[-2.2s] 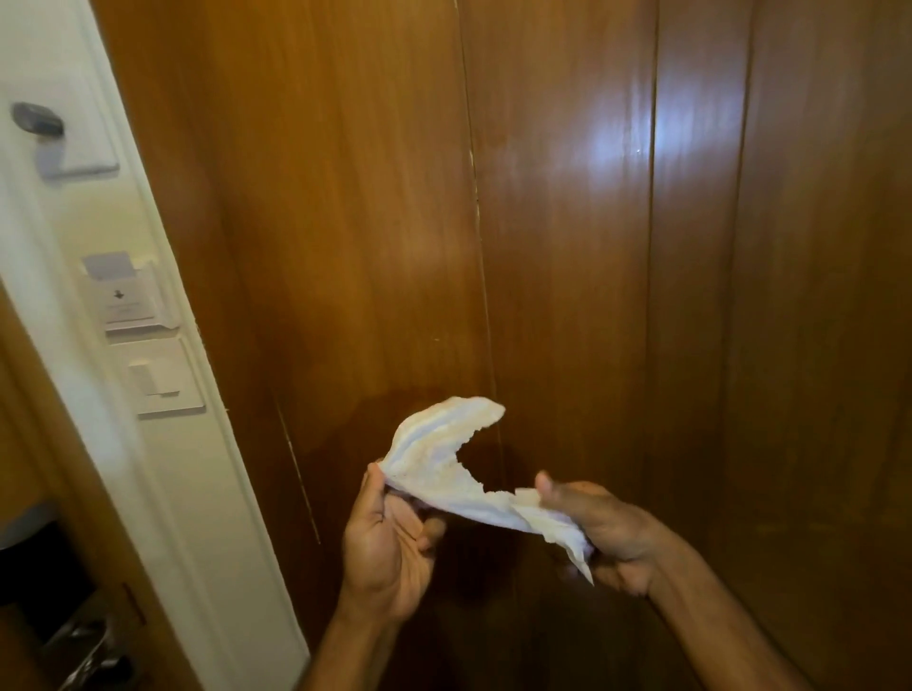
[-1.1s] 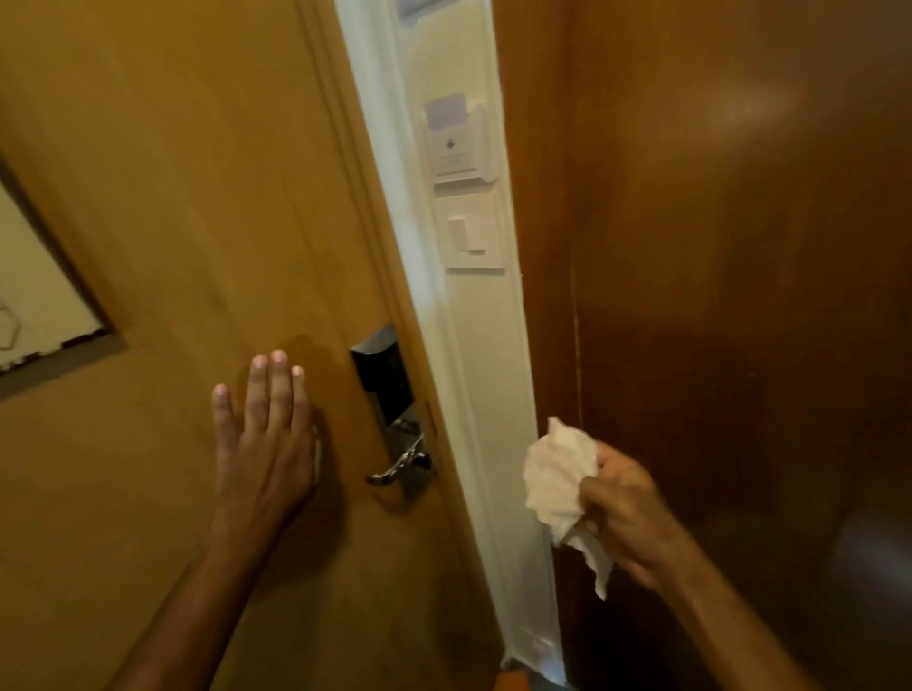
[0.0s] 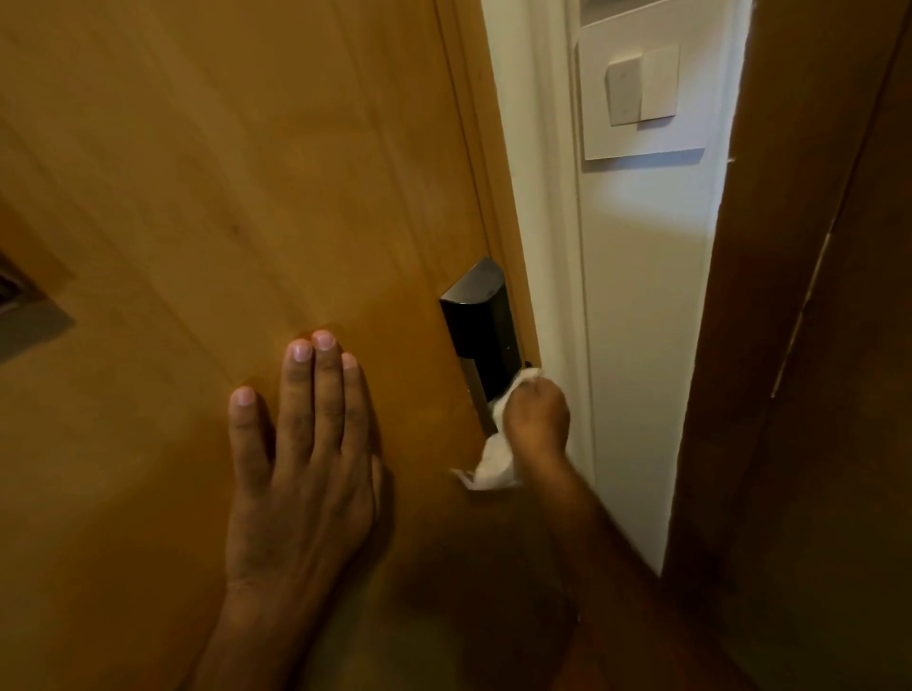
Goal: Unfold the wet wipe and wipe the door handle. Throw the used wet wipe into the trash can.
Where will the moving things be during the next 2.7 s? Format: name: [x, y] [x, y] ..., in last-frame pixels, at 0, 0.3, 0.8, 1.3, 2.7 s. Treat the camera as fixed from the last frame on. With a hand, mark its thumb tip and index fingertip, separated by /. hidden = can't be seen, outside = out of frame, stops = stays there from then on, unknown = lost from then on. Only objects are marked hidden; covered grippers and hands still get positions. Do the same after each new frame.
white wet wipe: [499, 442] [485, 454] [475, 492] [685, 562] hidden
left hand: [364, 434]/[328, 353] [362, 435]/[323, 353] [367, 434]/[329, 349] [393, 420]/[352, 341] outside
right hand: [517, 392]/[524, 390] [500, 420]/[539, 405] [511, 413]/[512, 419] [676, 503]/[690, 472] unknown

